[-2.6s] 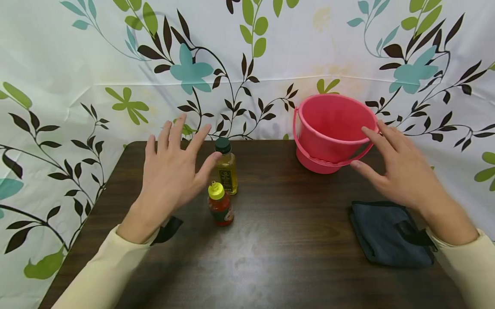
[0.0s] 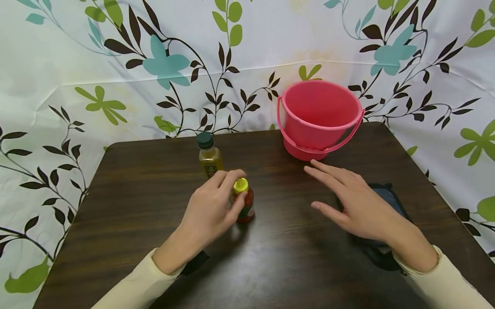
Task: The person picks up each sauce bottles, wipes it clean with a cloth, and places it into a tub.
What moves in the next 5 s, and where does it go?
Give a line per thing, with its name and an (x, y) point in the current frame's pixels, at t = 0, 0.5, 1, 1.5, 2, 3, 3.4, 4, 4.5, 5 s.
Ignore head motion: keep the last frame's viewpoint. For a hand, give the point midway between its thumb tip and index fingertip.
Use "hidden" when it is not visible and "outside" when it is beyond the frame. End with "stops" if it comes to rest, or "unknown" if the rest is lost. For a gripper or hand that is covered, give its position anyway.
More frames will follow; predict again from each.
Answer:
red sauce bottle with yellow cap: (245, 203) (275, 201) (278, 201) (278, 200) (278, 200) (274, 200) (275, 201) stops
dark gray folded cloth: (384, 204) (384, 204) (384, 204) (375, 208) (376, 207) (377, 204) (369, 199) (351, 187) (304, 190) (294, 190)
left hand: (236, 186) (269, 186) (273, 186) (273, 186) (273, 185) (270, 180) stops
right hand: (302, 189) (344, 195) (338, 216) (337, 213) (344, 211) (365, 188) unknown

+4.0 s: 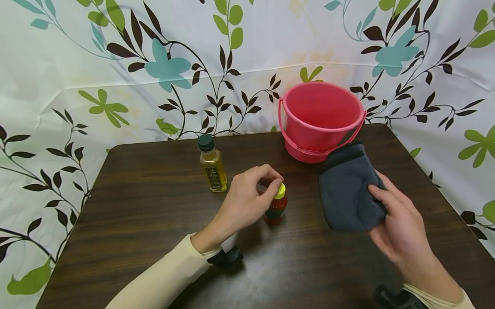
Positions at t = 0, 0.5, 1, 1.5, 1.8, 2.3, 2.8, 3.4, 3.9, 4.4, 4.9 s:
dark gray folded cloth: (350, 190) (301, 194) (291, 194) (287, 196) (287, 204) (287, 209) (287, 215) (288, 215) (290, 202) (294, 185) (299, 179)
right hand: (359, 174) (299, 178) (279, 181) (276, 182) (275, 186) (279, 189) (276, 190) (276, 188) (280, 178) (291, 161) (299, 157)

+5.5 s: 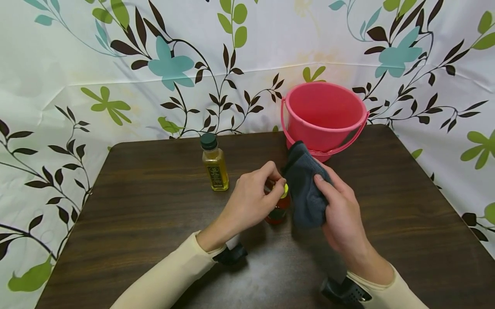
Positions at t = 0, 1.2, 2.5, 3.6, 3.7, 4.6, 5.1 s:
dark gray folded cloth: (306, 186) (292, 194) (292, 218) (305, 192) (307, 187) (310, 186) (307, 192)
right hand: (303, 165) (282, 174) (282, 193) (299, 168) (303, 164) (309, 164) (305, 168)

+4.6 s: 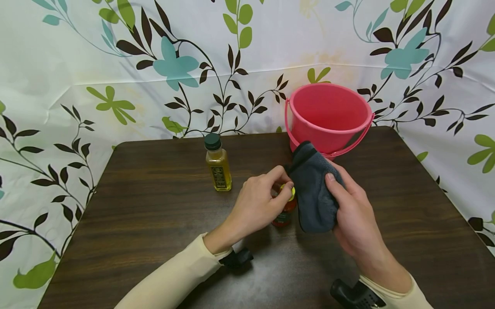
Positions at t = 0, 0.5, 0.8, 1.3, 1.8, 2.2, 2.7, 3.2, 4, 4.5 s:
dark gray folded cloth: (314, 188) (311, 193) (308, 196) (293, 200) (293, 205) (296, 209) (295, 215) (295, 221) (298, 208) (302, 201)
right hand: (313, 166) (309, 170) (305, 174) (285, 179) (283, 181) (285, 184) (286, 189) (284, 191) (289, 180) (297, 174)

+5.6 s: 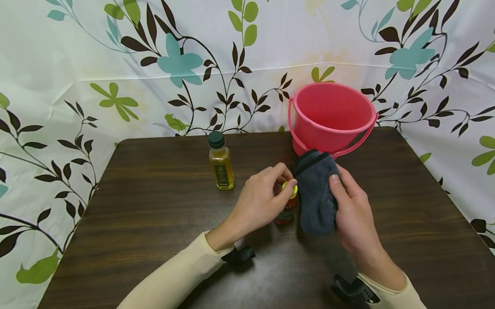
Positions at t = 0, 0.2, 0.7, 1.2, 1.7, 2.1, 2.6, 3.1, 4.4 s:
dark gray folded cloth: (316, 193) (317, 193) (315, 196) (303, 200) (296, 203) (298, 205) (299, 213) (299, 218) (307, 197)
right hand: (319, 168) (318, 169) (315, 171) (295, 178) (289, 181) (291, 183) (290, 188) (288, 190) (301, 173)

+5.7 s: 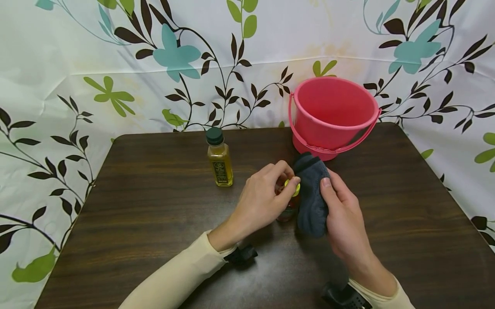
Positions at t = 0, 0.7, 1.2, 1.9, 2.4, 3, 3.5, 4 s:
dark gray folded cloth: (312, 195) (307, 196) (298, 199) (299, 205) (298, 213) (298, 216) (300, 209) (306, 198)
right hand: (309, 172) (302, 173) (293, 172) (292, 181) (291, 185) (290, 188) (293, 183) (302, 174)

